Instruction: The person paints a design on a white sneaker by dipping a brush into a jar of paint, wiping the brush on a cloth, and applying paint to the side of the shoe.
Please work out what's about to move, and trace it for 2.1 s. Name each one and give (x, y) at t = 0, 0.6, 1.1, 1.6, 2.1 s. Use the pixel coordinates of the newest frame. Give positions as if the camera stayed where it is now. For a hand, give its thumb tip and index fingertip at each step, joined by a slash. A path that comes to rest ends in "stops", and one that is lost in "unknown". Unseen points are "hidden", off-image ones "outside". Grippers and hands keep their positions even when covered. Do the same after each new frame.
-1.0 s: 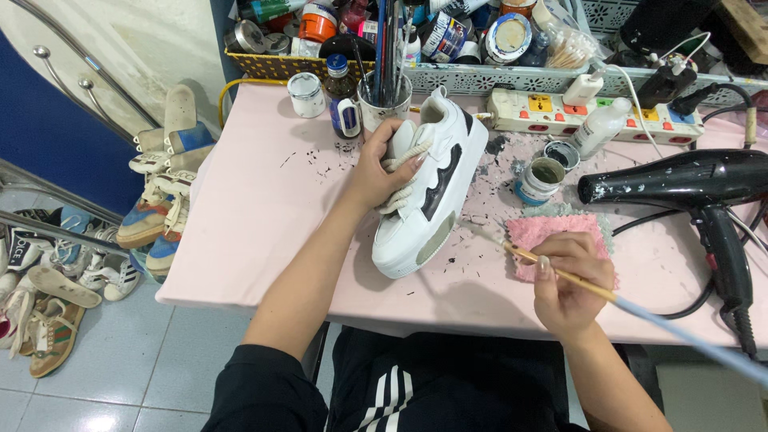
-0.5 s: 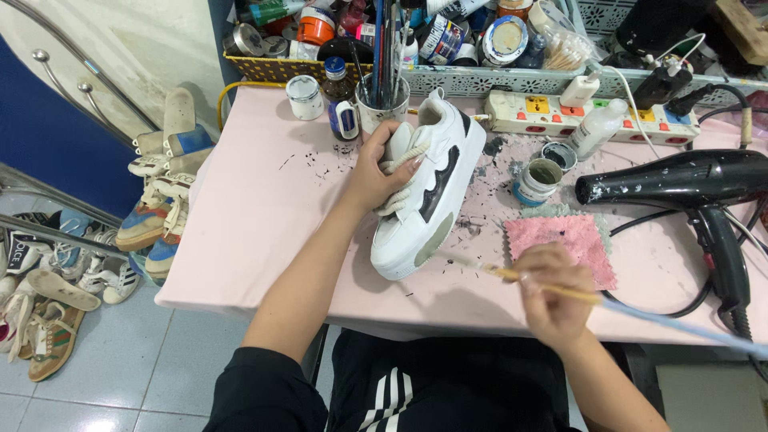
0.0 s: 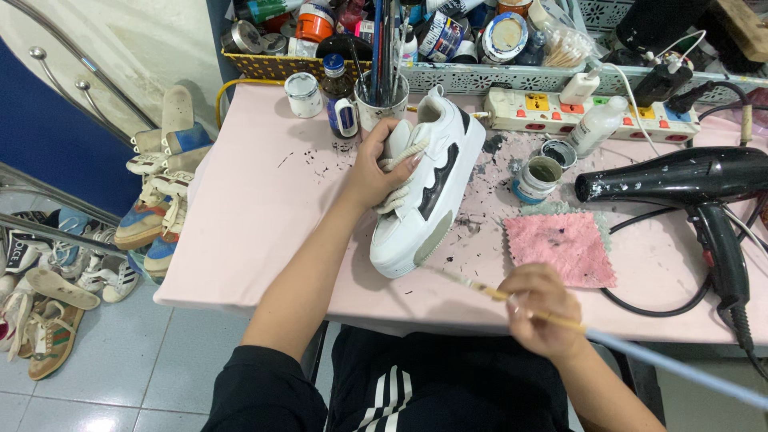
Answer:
long paintbrush with wooden and light blue handle: (586, 331) (604, 322) (608, 317) (596, 326) (599, 330)
right hand: (508, 298)/(516, 303) (527, 283)/(536, 290) (540, 272)/(556, 277) (530, 275)/(539, 283) (533, 279)/(545, 287)

